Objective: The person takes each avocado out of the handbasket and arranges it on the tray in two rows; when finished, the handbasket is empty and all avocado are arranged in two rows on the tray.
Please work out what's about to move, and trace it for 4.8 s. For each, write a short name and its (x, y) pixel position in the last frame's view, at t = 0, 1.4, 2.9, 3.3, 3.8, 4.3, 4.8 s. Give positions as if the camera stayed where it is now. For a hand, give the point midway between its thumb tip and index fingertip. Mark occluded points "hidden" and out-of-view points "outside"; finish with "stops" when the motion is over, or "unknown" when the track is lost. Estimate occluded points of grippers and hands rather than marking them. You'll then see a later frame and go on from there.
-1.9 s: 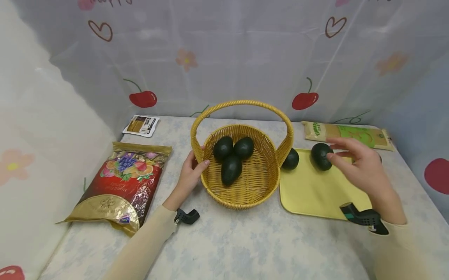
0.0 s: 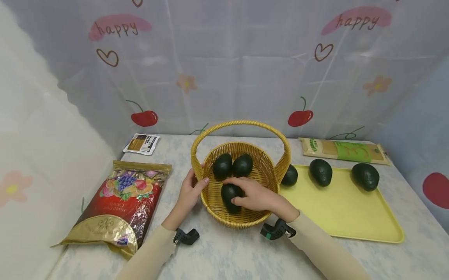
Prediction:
dark green avocado: (232, 198) (259, 192) (298, 212) (299, 209) (304, 223) stops
right hand: (229, 192) (254, 187) (289, 201) (290, 199) (297, 194) (291, 187) (248, 173)

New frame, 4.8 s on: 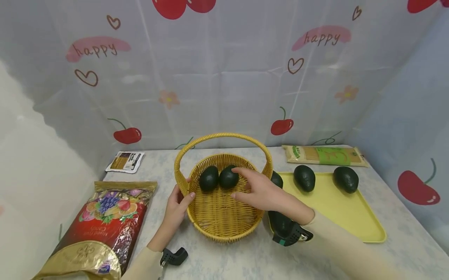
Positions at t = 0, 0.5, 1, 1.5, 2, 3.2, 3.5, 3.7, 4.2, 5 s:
dark green avocado: (229, 177) (227, 177) (228, 185) (230, 192) (230, 192) (260, 201) (284, 203) (298, 202) (323, 215) (323, 219)
right hand: (233, 182) (226, 172) (222, 180) (224, 188) (224, 189) (255, 200) (279, 198) (295, 198) (318, 208) (320, 214)

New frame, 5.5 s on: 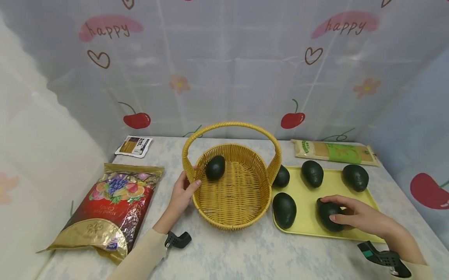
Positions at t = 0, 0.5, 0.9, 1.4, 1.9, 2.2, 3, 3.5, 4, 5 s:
right hand: (326, 208) (328, 205) (330, 198) (333, 195) (306, 193) (262, 185) (217, 160) (212, 162) (210, 167) (209, 170)

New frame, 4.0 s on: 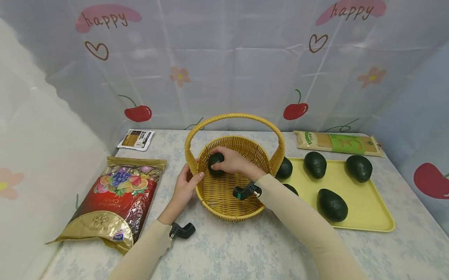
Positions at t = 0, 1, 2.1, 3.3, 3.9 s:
dark green avocado: (217, 164) (217, 166) (262, 182) (384, 195) (379, 205)
right hand: (212, 160) (212, 163) (259, 181) (379, 187) (372, 198)

